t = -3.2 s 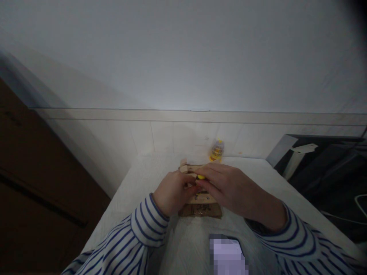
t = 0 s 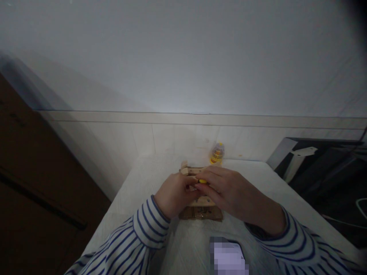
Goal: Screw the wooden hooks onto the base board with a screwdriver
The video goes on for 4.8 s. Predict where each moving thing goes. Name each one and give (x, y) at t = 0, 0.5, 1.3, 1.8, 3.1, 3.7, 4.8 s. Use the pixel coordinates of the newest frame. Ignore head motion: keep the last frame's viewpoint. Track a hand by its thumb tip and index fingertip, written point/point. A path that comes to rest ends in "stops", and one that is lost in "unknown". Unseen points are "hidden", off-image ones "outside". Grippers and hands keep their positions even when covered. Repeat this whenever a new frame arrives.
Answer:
right hand: (200, 186)/(195, 182) (203, 187)/(190, 177) (202, 185)/(195, 181) (203, 187)/(191, 179) (199, 187)/(195, 182) (202, 186)/(195, 180) (201, 187)/(191, 175)

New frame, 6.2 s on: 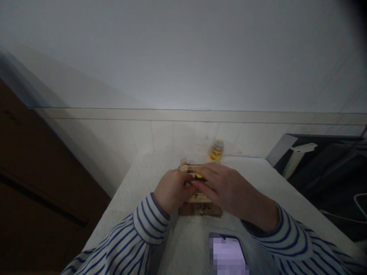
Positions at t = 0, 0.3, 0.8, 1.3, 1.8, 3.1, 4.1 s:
left hand: (196, 185)/(194, 189) (199, 187)/(195, 191) (200, 187)/(202, 191) (198, 185)/(196, 188) (198, 186)/(195, 190) (200, 189)/(197, 191) (203, 186)/(202, 191)

